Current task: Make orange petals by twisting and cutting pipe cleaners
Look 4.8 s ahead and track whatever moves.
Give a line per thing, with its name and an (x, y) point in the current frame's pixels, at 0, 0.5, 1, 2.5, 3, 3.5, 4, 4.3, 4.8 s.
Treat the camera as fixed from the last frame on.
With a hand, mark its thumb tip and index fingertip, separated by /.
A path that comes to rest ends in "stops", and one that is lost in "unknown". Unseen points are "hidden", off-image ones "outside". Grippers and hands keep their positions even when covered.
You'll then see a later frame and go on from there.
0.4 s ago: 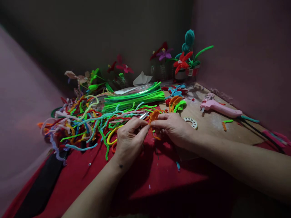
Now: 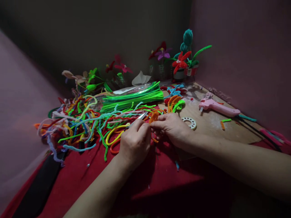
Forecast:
orange pipe cleaner petal: (153, 119) (153, 116) (153, 118) (157, 110) (153, 116) (154, 116) (154, 115) (155, 116) (152, 123)
left hand: (149, 129)/(151, 130) (149, 125)/(150, 130) (153, 127)/(150, 134) (146, 126)/(146, 131) (151, 128)/(150, 131) (150, 128)/(149, 133) (151, 126)/(152, 132) (154, 128)/(154, 137) (155, 128)/(153, 137)
right hand: (150, 126)/(155, 128) (152, 122)/(152, 124) (152, 124)/(151, 128) (154, 116)/(152, 119) (152, 123)/(148, 124) (151, 122)/(158, 127) (151, 123)/(149, 125) (152, 115)/(151, 121) (151, 118)/(147, 125)

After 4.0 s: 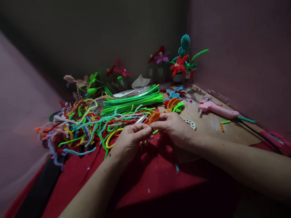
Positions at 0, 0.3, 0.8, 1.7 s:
orange pipe cleaner petal: (154, 118) (155, 118) (151, 126) (159, 111)
left hand: (151, 129)/(151, 135) (153, 131)/(154, 139) (154, 130)/(153, 140) (162, 143)/(157, 148)
right hand: (151, 126)/(149, 127) (152, 118)/(151, 124) (150, 121)/(147, 127) (153, 116)/(155, 123)

